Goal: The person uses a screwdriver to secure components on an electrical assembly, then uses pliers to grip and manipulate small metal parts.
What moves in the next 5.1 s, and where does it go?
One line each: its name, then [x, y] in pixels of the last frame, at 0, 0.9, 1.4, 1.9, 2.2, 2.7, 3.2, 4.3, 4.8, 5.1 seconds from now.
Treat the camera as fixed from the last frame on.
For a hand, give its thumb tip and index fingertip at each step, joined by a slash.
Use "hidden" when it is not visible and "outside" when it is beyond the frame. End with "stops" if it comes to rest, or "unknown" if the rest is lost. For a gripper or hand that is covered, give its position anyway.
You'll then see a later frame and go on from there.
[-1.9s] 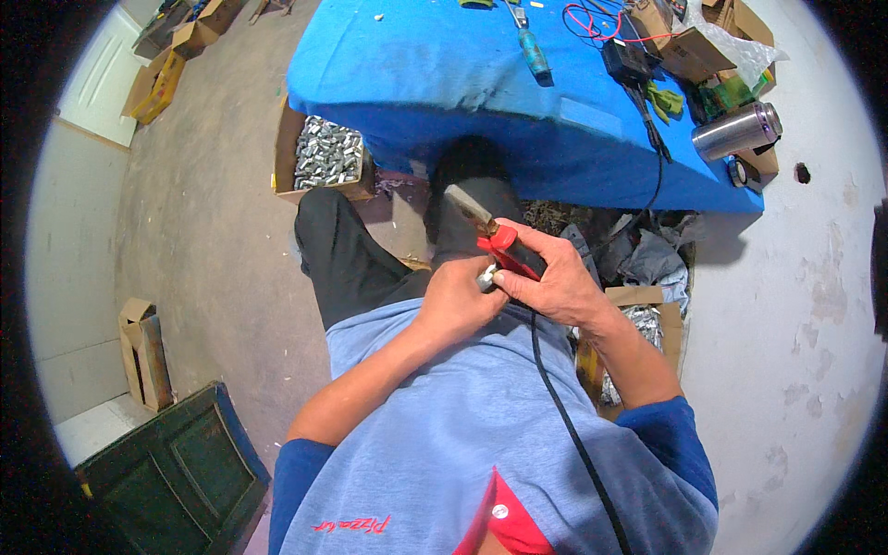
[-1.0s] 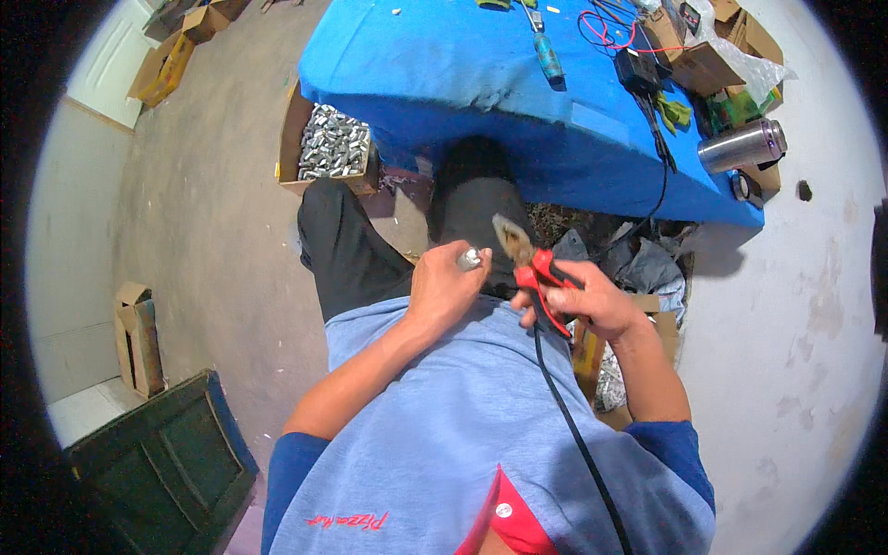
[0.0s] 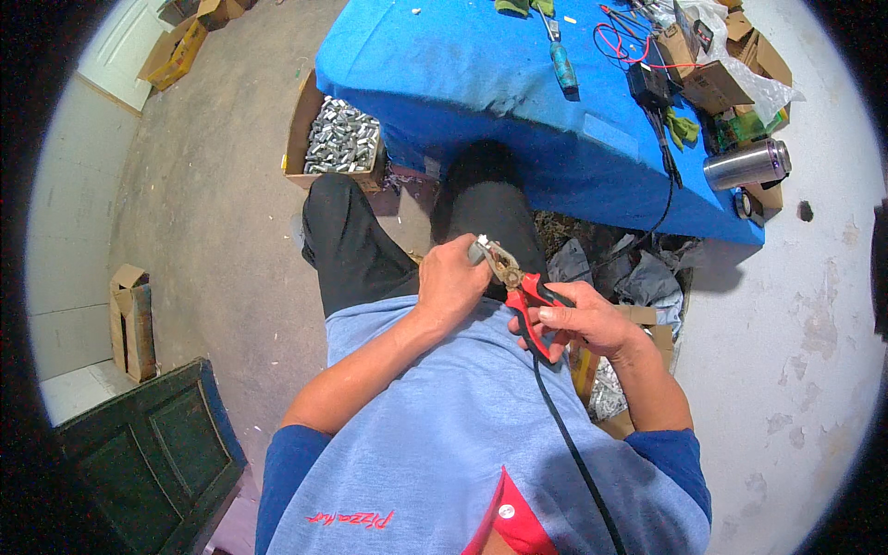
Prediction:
red and black pliers: [523, 290] [528, 286] [533, 282] [613, 222] [573, 267] [534, 277] [530, 278] [556, 286] [538, 285] [537, 282]
small metal cylindrical part: [479, 248] [481, 249] [483, 251] [473, 244] [471, 246] [478, 259] [476, 266] [487, 276] [479, 268] [480, 267]
left hand: [496, 248]/[476, 255] [496, 247]/[475, 255] [490, 258]/[475, 258] [496, 250]/[482, 269] [500, 256]/[477, 273] [503, 271]/[495, 284] [499, 279]/[496, 294] [513, 282]/[497, 305] [508, 276]/[502, 294] [507, 277]/[504, 293]
right hand: [540, 313]/[518, 305] [547, 297]/[523, 311] [536, 304]/[543, 283] [610, 241]/[586, 226] [574, 294]/[557, 281] [557, 312]/[548, 267] [554, 309]/[543, 261] [568, 321]/[553, 278] [562, 317]/[552, 258] [563, 314]/[553, 255]

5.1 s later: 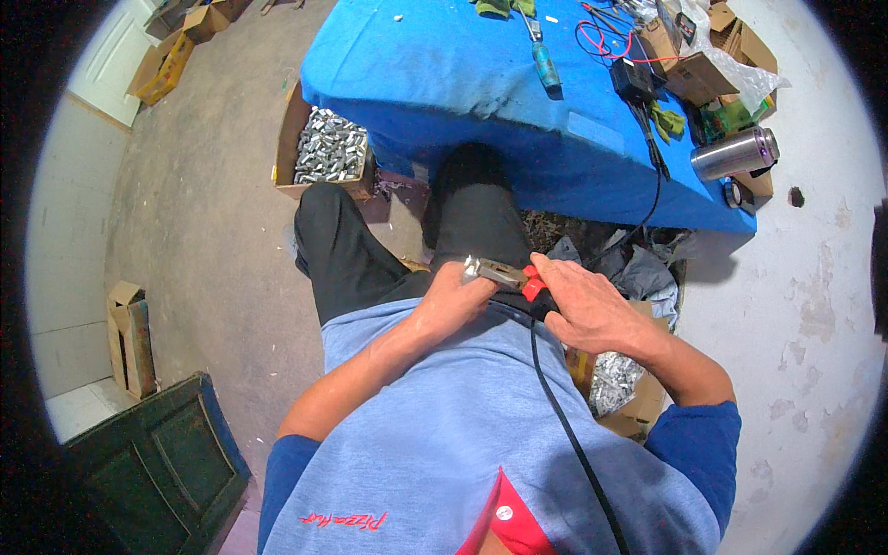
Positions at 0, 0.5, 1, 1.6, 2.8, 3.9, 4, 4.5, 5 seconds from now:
red and black pliers: [527, 282] [529, 286] [526, 285] [530, 286] [531, 295] [622, 105] [605, 86] [598, 85] [598, 85]
small metal cylindrical part: [470, 269] [472, 272] [475, 275] [476, 283] [479, 296] [464, 261] [462, 241] [479, 252] [484, 280]
left hand: [497, 278]/[495, 294] [499, 280]/[495, 297] [497, 282]/[500, 294] [497, 289]/[504, 295] [500, 304]/[498, 315] [496, 257]/[477, 281] [494, 237]/[479, 261] [510, 257]/[489, 273] [515, 295]/[487, 310]
right hand: [555, 312]/[542, 253] [553, 318]/[543, 261] [548, 311]/[537, 261] [548, 312]/[536, 268] [552, 314]/[537, 279] [617, 124]/[625, 118] [602, 101]/[613, 97] [472, 224]/[454, 244] [447, 262]/[448, 286]

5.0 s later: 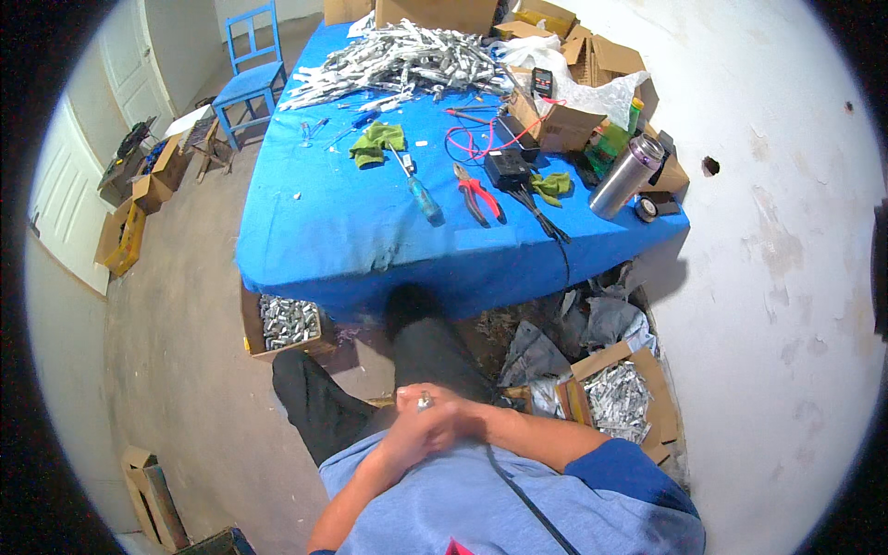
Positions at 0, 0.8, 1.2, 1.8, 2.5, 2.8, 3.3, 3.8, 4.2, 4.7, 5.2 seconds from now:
small metal cylindrical part: [423, 402] [450, 415] [456, 422] [440, 399] [437, 383] [444, 360] [429, 372] [425, 373] [424, 379] [417, 397] [424, 395]
left hand: [452, 405]/[435, 425] [477, 419]/[466, 436] [483, 422]/[471, 434] [468, 403]/[455, 418] [449, 390]/[446, 405] [427, 382]/[423, 404] [416, 377]/[417, 395] [412, 375]/[419, 396] [432, 387]/[432, 395] [435, 389]/[428, 401] [437, 394]/[425, 402]
right hand: [398, 394]/[405, 413] [411, 398]/[420, 422] [407, 402]/[419, 424] [429, 354]/[430, 382] [450, 371]/[442, 368] [460, 357]/[449, 354] [446, 370]/[438, 363] [440, 377]/[435, 367] [439, 381]/[433, 370] [437, 392]/[428, 379] [424, 403]/[421, 390]

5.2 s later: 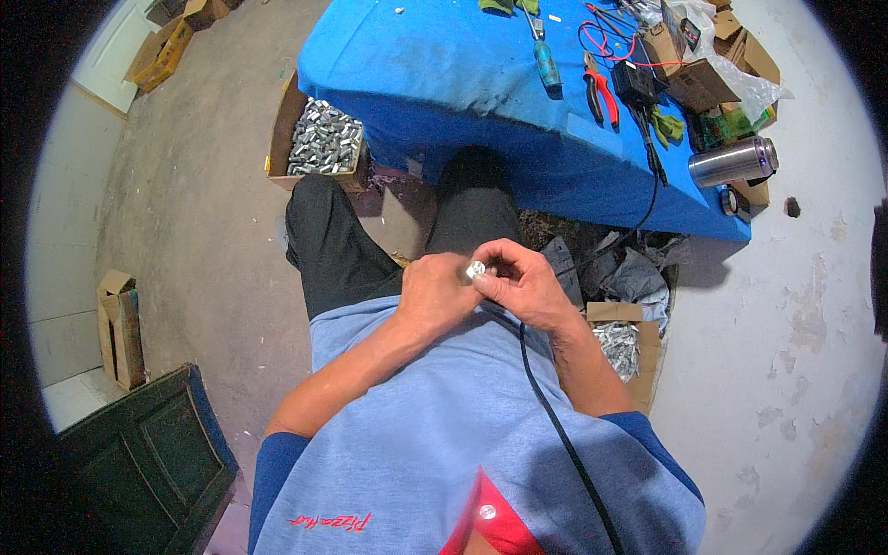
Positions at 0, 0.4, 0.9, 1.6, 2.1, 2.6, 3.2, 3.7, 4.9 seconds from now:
small metal cylindrical part: [475, 272] [470, 269] [472, 273] [466, 269] [465, 268] [466, 269] [466, 273] [477, 288] [488, 284]
left hand: [489, 276]/[467, 280] [483, 277]/[461, 276] [484, 281]/[462, 280] [478, 280]/[460, 274] [479, 279]/[459, 277] [478, 281]/[461, 278] [479, 284]/[460, 282] [493, 299]/[469, 292] [507, 304]/[473, 300]
right hand: [475, 281]/[474, 264] [480, 276]/[474, 258] [483, 280]/[478, 266] [480, 281]/[477, 263] [481, 282]/[478, 264] [482, 282]/[480, 267] [480, 287]/[475, 269] [488, 287]/[482, 277] [498, 265]/[495, 272]

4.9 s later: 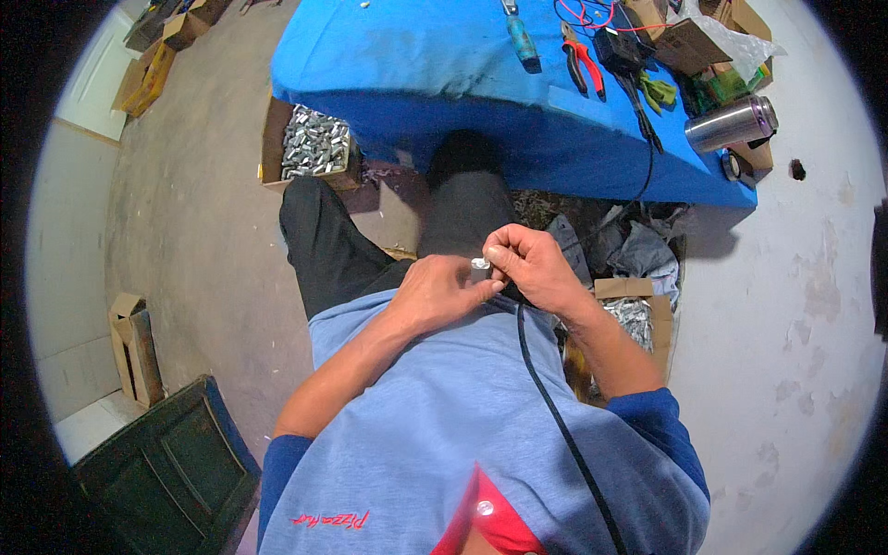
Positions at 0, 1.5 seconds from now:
right hand: [487, 250]/[486, 257] [490, 269]/[491, 260]

